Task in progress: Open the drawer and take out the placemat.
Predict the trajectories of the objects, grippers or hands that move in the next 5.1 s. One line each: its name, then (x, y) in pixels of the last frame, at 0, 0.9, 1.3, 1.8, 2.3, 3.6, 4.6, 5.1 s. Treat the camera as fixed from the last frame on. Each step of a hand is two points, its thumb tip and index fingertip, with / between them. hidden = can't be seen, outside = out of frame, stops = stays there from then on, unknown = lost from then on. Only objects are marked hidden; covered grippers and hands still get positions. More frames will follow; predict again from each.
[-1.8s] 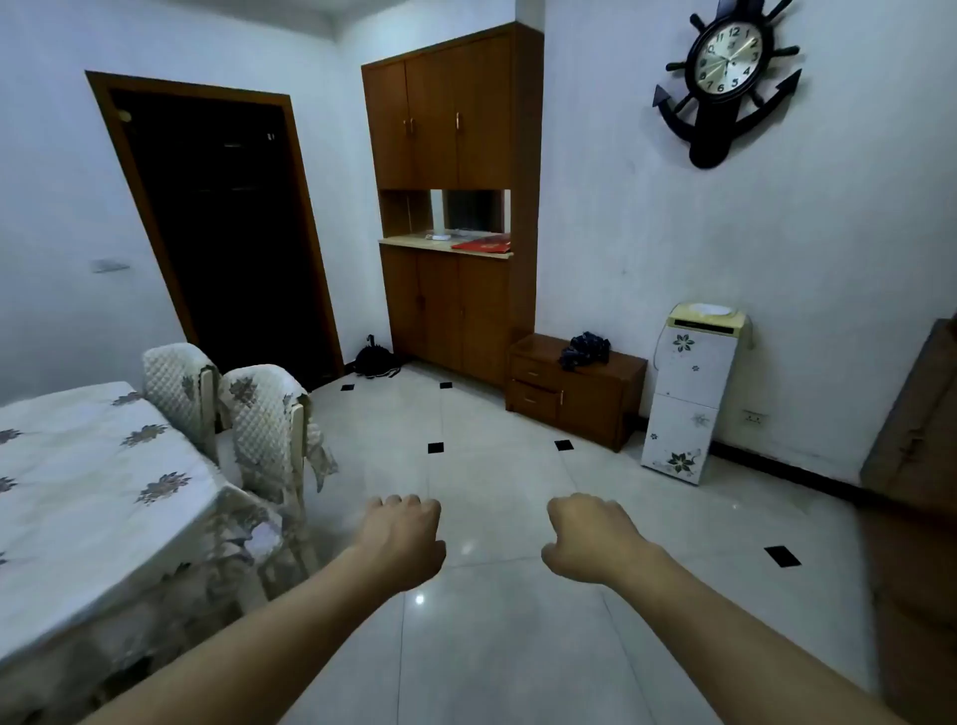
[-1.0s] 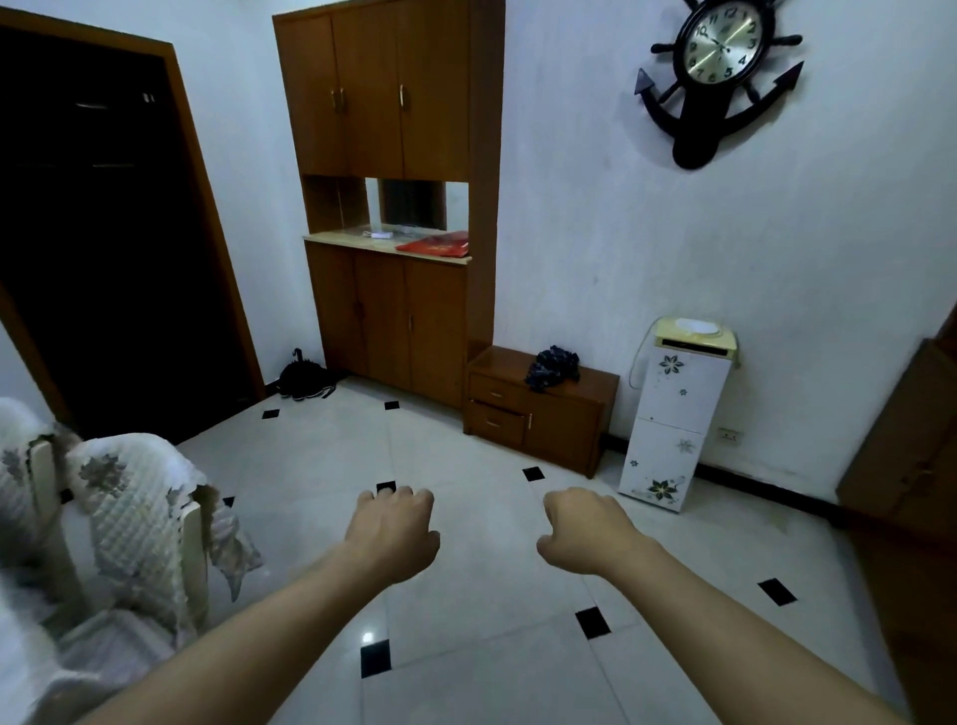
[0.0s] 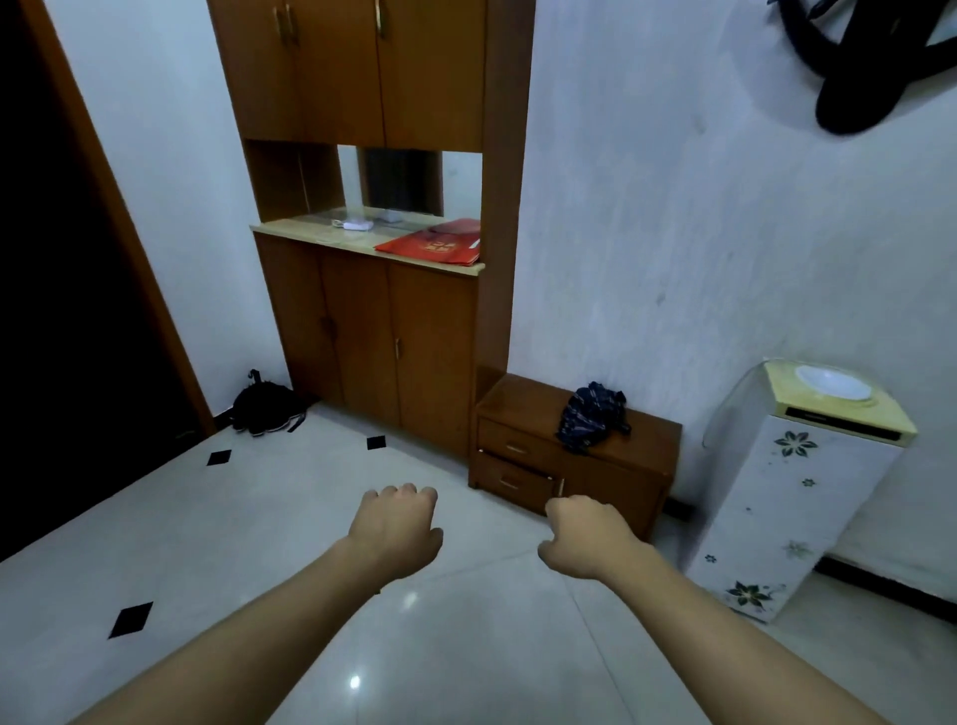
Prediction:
wooden drawer with brass handle: (513, 483) (513, 483) (513, 483) (513, 483) (511, 477) (500, 486) (497, 470) (495, 459)
left hand: (437, 522)/(421, 510) (473, 357)/(465, 353) (472, 352)/(469, 350) (489, 406)/(490, 403) (489, 454)/(494, 449) (464, 495)/(472, 491) (468, 495)/(474, 492) (475, 494)/(477, 489)
right hand: (549, 544)/(560, 535) (513, 365)/(523, 361) (504, 363)/(511, 355) (515, 415)/(520, 416) (517, 466)/(521, 461) (496, 504)/(498, 504) (514, 504)/(520, 516) (513, 489)/(523, 503)

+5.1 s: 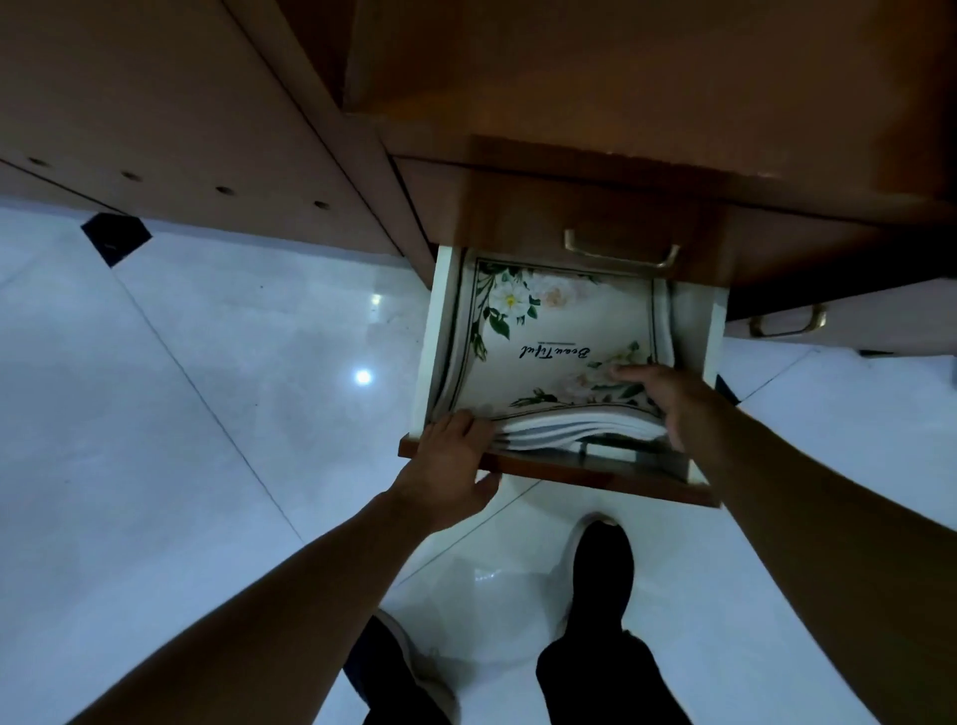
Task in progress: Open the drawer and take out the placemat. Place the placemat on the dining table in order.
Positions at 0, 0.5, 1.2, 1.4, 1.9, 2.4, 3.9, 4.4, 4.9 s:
wooden drawer with brass handle: (568, 401) (647, 290) (647, 290) (647, 290) (647, 290) (647, 290) hidden hidden hidden
white placemat with corner flowers: (559, 350) (597, 415) (606, 471) (614, 514) hidden hidden hidden hidden hidden
left hand: (498, 468)/(495, 436) (461, 423)/(452, 402) (475, 483)/(455, 476) (399, 557)/(348, 565) unknown
right hand: (602, 370)/(630, 379) (683, 428)/(673, 430) (726, 496)/(736, 528) (846, 573)/(859, 601) unknown

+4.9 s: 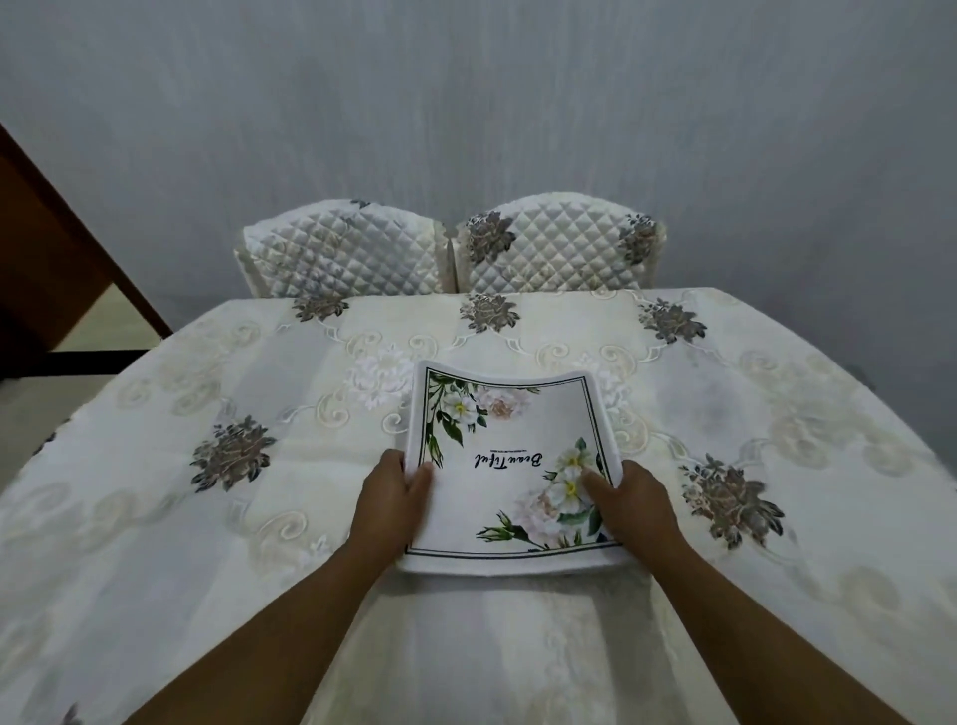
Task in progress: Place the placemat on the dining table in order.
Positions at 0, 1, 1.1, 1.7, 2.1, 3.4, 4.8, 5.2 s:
white placemat with corner flowers: (510, 466) (416, 527) (359, 584) outside outside outside (179, 712) (179, 712)
green and yellow floral placemat: hidden (523, 461) (523, 461) (523, 461) (523, 461) (523, 461) (504, 469) (520, 480)
left hand: (425, 461)/(411, 475) (258, 548)/(244, 579) (162, 628)/(140, 670) outside outside/(60, 704) outside (423, 493)/(396, 497) (420, 479)/(415, 495)
right hand: (587, 472)/(605, 486) (522, 513)/(534, 549) (467, 575)/(478, 618) outside outside/(303, 656) outside (617, 492)/(627, 505) (623, 477)/(632, 505)

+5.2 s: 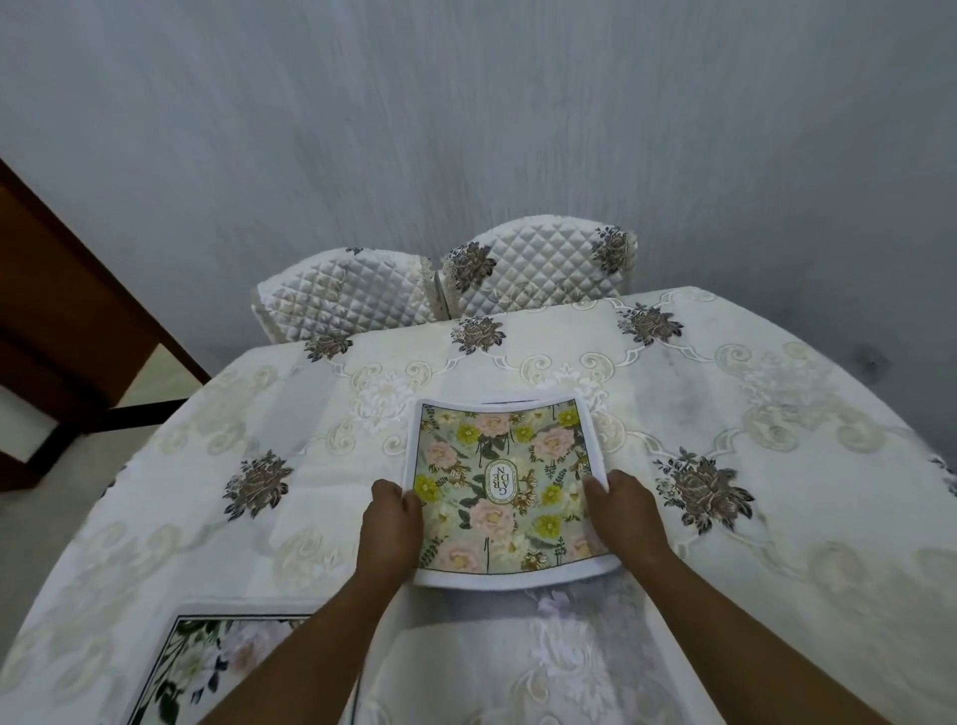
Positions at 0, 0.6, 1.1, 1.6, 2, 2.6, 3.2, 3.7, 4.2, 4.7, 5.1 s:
green and yellow floral placemat: (502, 486) outside outside outside outside outside (671, 684) stops
left hand: (406, 491)/(402, 505) (533, 704)/outside outside outside outside outside outside outside outside outside outside
right hand: (588, 474)/(597, 500) outside outside outside outside outside outside outside outside outside outside

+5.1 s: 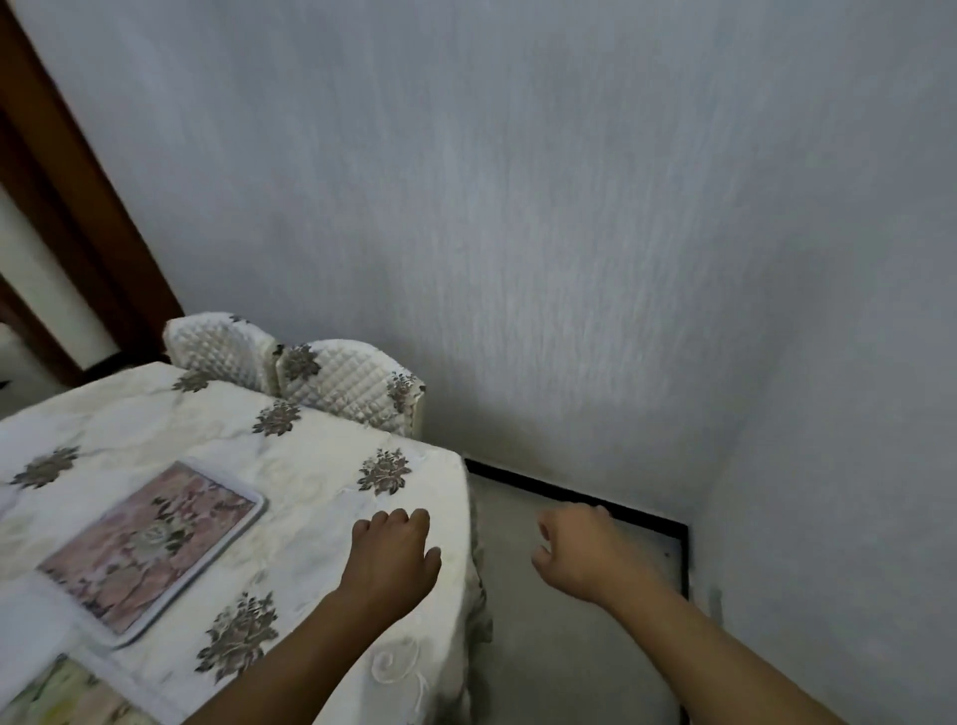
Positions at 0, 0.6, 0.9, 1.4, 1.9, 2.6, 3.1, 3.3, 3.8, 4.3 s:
pink floral placemat: (153, 544) (153, 544) (153, 544) (153, 544) (153, 544) (153, 544) (163, 536) (162, 535) (201, 495) (335, 482)
left hand: (436, 542)/(420, 535) (440, 393)/(426, 391) (431, 341)/(419, 342) (386, 326)/(373, 331) (318, 361)/(307, 370) (222, 448)/(211, 464) (215, 513)/(230, 530) (216, 519)/(229, 526) (244, 494)/(253, 483) (389, 479)/(393, 467)
right hand: (540, 545)/(556, 544) (509, 381)/(521, 376) (483, 332)/(494, 332) (416, 296)/(423, 292) (324, 315)/(324, 314) (193, 414)/(193, 410) (149, 474)/(145, 470) (137, 479)/(141, 471) (173, 450)/(178, 450) (301, 457)/(298, 447)

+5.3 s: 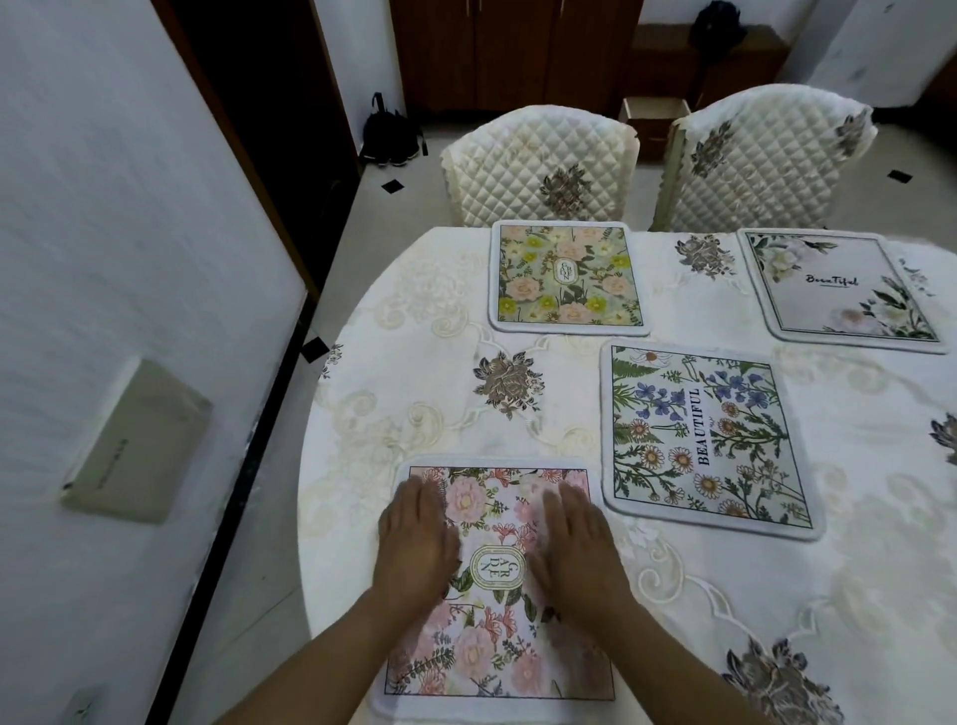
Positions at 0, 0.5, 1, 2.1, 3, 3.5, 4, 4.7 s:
pink floral placemat: (496, 576) (496, 572) (496, 572) (652, 564) stops
blue wildflower and daisy placemat: (703, 432) (703, 432) (703, 432) (703, 432) (662, 443) (790, 496) (860, 533) (810, 595)
left hand: (445, 528)/(432, 499) (419, 509)/(406, 466) (452, 624)/(430, 568) (571, 490)/(562, 483) (711, 427)/(708, 450) (906, 531)/(892, 568) outside outside
right hand: (533, 553)/(550, 501) (545, 499)/(558, 453) (506, 649)/(510, 589) (781, 529)/(789, 527) (900, 474)/(912, 501) outside outside outside

